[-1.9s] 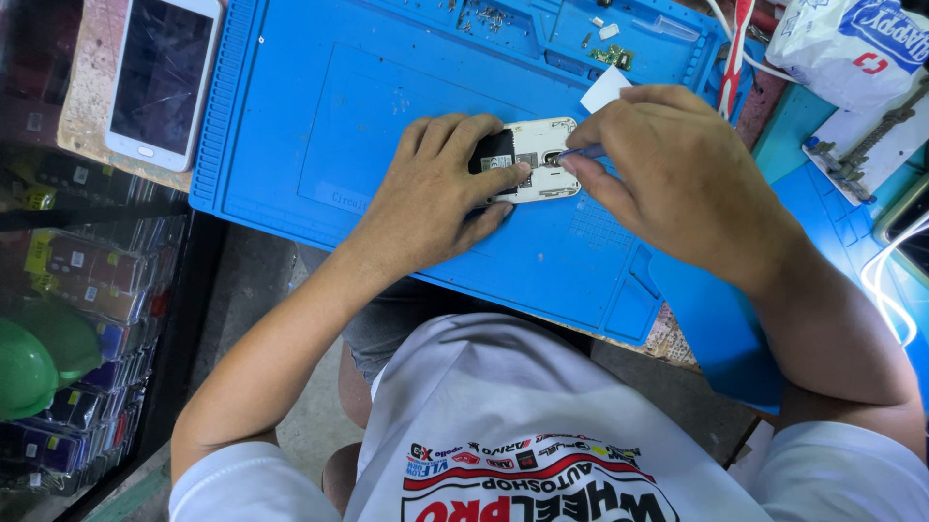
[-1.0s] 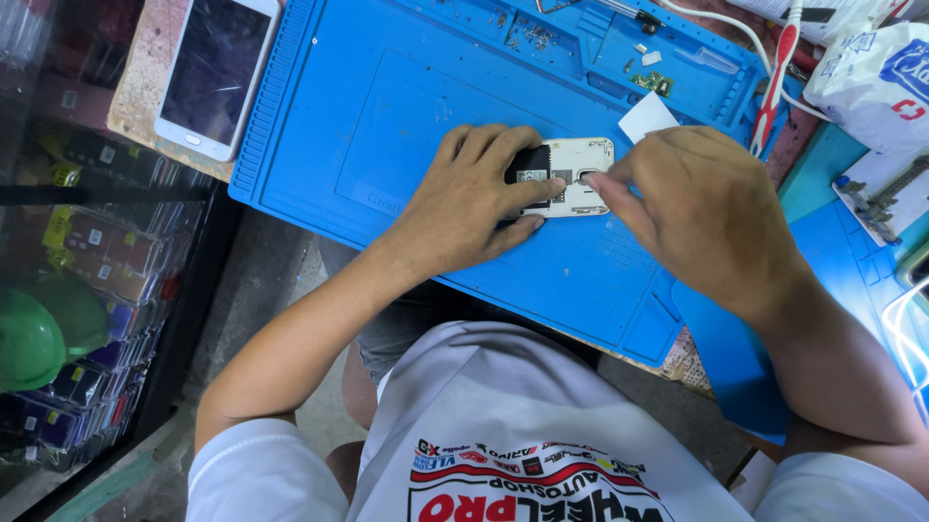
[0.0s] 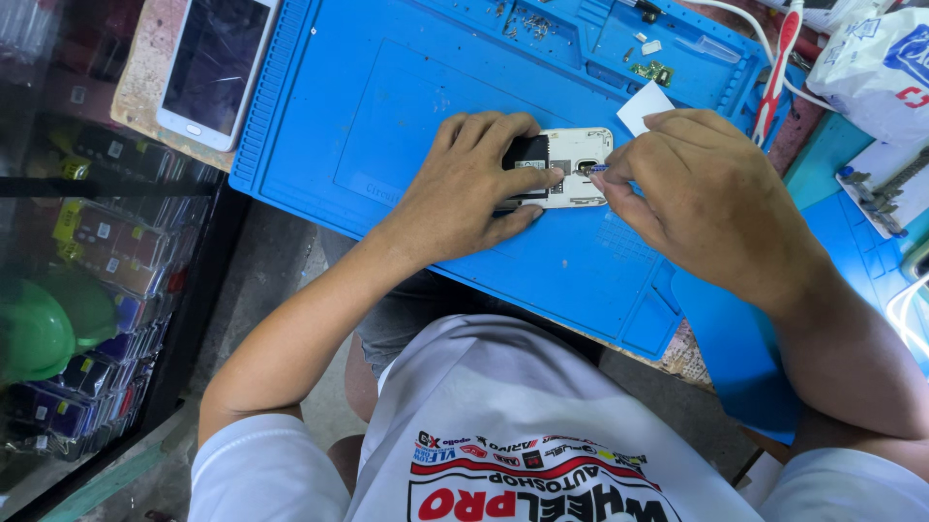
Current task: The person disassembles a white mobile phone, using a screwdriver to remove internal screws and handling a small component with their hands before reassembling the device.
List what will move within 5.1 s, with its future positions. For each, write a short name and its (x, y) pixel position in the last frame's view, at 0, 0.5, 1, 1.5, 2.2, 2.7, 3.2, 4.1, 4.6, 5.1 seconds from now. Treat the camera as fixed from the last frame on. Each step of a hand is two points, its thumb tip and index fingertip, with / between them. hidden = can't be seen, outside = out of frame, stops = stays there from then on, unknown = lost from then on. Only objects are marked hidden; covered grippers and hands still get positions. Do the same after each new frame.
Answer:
small blue screwdriver: (608, 168) (615, 174) (621, 163) (606, 175) (595, 180) (591, 170) (574, 174) (616, 166) (599, 180) (603, 181)
left hand: (530, 219)/(554, 179) (532, 219)/(558, 179) (561, 216)/(576, 169) (601, 192)/(590, 169) (539, 215)/(511, 103) (557, 239)/(510, 102) (565, 250)/(532, 136) (554, 333)/(569, 244) (559, 208)/(566, 170) (558, 177)/(561, 173)
right hand: (603, 191)/(629, 175) (597, 182)/(634, 174) (600, 166)/(622, 149) (603, 173)/(592, 142) (594, 174)/(597, 90) (557, 184)/(601, 76) (542, 202)/(601, 58) (579, 168)/(617, 80) (595, 175)/(589, 117) (600, 190)/(615, 168)

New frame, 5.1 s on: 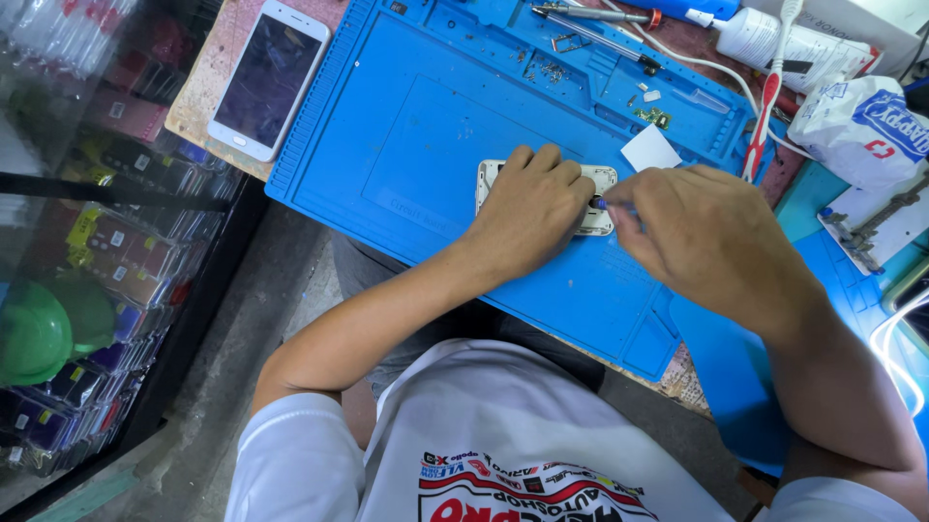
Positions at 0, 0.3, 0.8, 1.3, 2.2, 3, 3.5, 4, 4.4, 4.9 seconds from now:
white phone with back cover removed: (547, 197) (548, 194) (554, 197) (558, 204) (559, 204) (560, 207) (563, 206) (568, 208) (572, 211) (565, 212)
small blue screwdriver: (614, 204) (640, 191) (701, 163) (699, 170) (669, 180) (690, 174) stops
left hand: (570, 206)/(573, 203) (581, 198)/(577, 196) (587, 206)/(578, 197) (584, 206)/(577, 199) (582, 215)/(576, 204) (590, 209)/(581, 198) (589, 207)/(583, 191) (590, 201)/(577, 194) (589, 215)/(588, 202) (594, 209)/(588, 189)
right hand: (611, 213)/(625, 193) (654, 212)/(662, 196) (696, 164)/(719, 145) (691, 163)/(718, 140) (660, 184)/(686, 167) (678, 168)/(710, 159) stops

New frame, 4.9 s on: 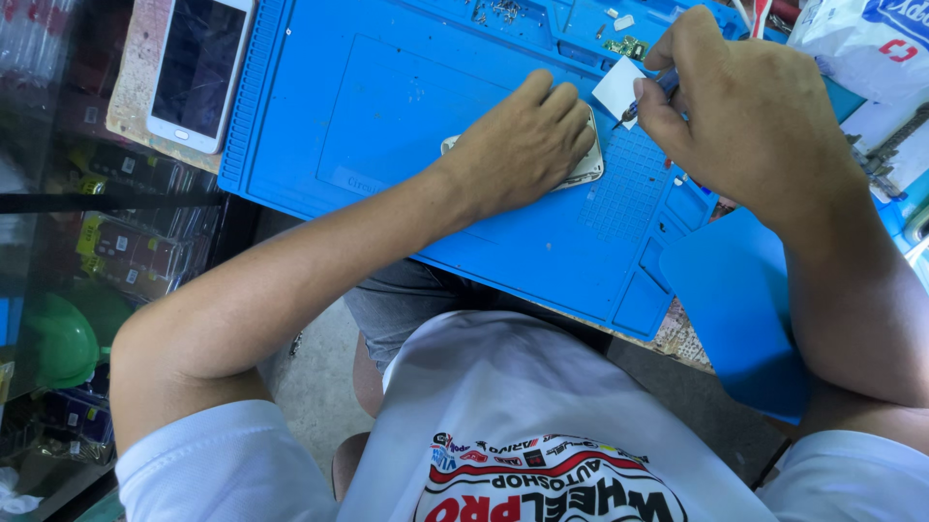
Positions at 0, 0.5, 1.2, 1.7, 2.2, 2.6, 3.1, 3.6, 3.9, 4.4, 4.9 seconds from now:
white phone with back cover removed: (524, 158) (531, 155) (524, 147) (527, 147) (527, 150) (526, 147) (518, 150) (510, 155) (517, 165) (535, 170) (534, 174)
small blue screwdriver: (653, 93) (658, 98) (620, 127) (621, 127) (618, 133) (615, 131) (598, 137) (581, 143) (603, 153) (617, 156) (617, 156)
left hand: (565, 149)/(556, 127) (521, 31)/(533, 3) (545, 184)/(564, 153) (547, 183)/(565, 150) (546, 185)/(567, 150) (542, 186)/(562, 139) (601, 168)/(591, 150) (611, 165)/(589, 60) (563, 202)/(557, 94) (564, 208)/(545, 114) (564, 209)/(545, 123)
right hand: (641, 84)/(673, 65) (629, 102)/(666, 69) (591, 132)/(626, 122) (596, 134)/(626, 120) (592, 140)/(625, 125) (598, 144)/(618, 113) (606, 140)/(586, 88) (596, 122)/(590, 72) (609, 143)/(598, 94) (612, 161)/(602, 109) (618, 158)/(604, 104)

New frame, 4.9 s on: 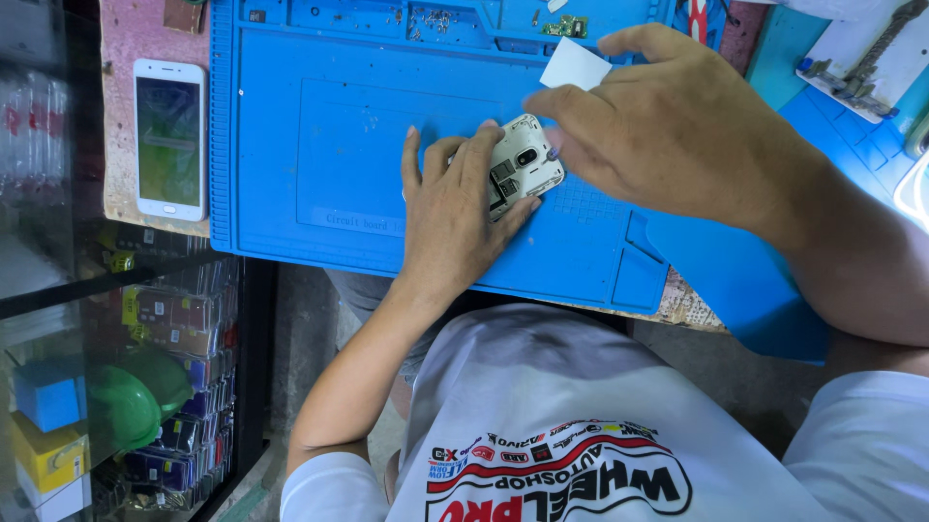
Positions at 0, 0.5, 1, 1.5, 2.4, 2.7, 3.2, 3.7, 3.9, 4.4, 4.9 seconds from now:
white phone with back cover removed: (489, 178) (483, 176) (483, 176) (475, 179) (492, 194) (504, 196) (496, 186) (494, 182) (497, 188) (487, 185) (459, 170)
small blue screwdriver: (559, 151) (560, 147) (561, 149) (620, 105) (620, 104) (619, 109) (617, 99) (618, 94) (616, 99) (601, 87) (566, 141)
left hand: (534, 202)/(492, 122) (530, 177)/(530, 138) (534, 172)/(533, 152) (542, 167)/(535, 142) (535, 168)/(528, 153) (558, 154)/(547, 144) (535, 136)/(532, 130) (522, 154)/(534, 137) (538, 161)/(530, 149) (483, 79)/outside (484, 204)/(454, 114)
right hand: (563, 151)/(531, 102) (562, 165)/(541, 127) (583, 167)/(601, 148) (616, 115)/(626, 83) (613, 121)/(626, 84) (621, 99)/(636, 62) (612, 98)/(626, 63) (616, 98)/(635, 63) (612, 101)/(632, 62) (583, 100)/(608, 70) (540, 150)/(573, 135)

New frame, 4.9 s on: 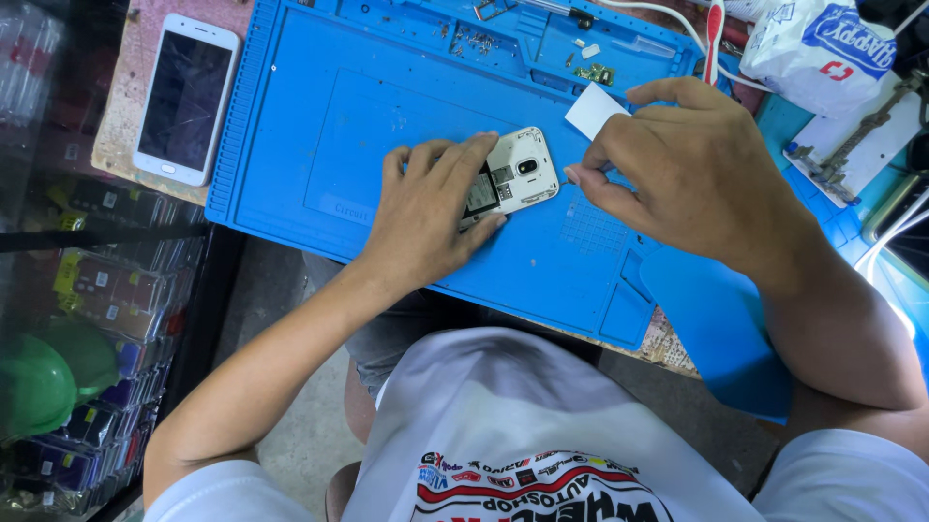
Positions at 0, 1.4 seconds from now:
small blue screwdriver: (597, 171) (575, 176)

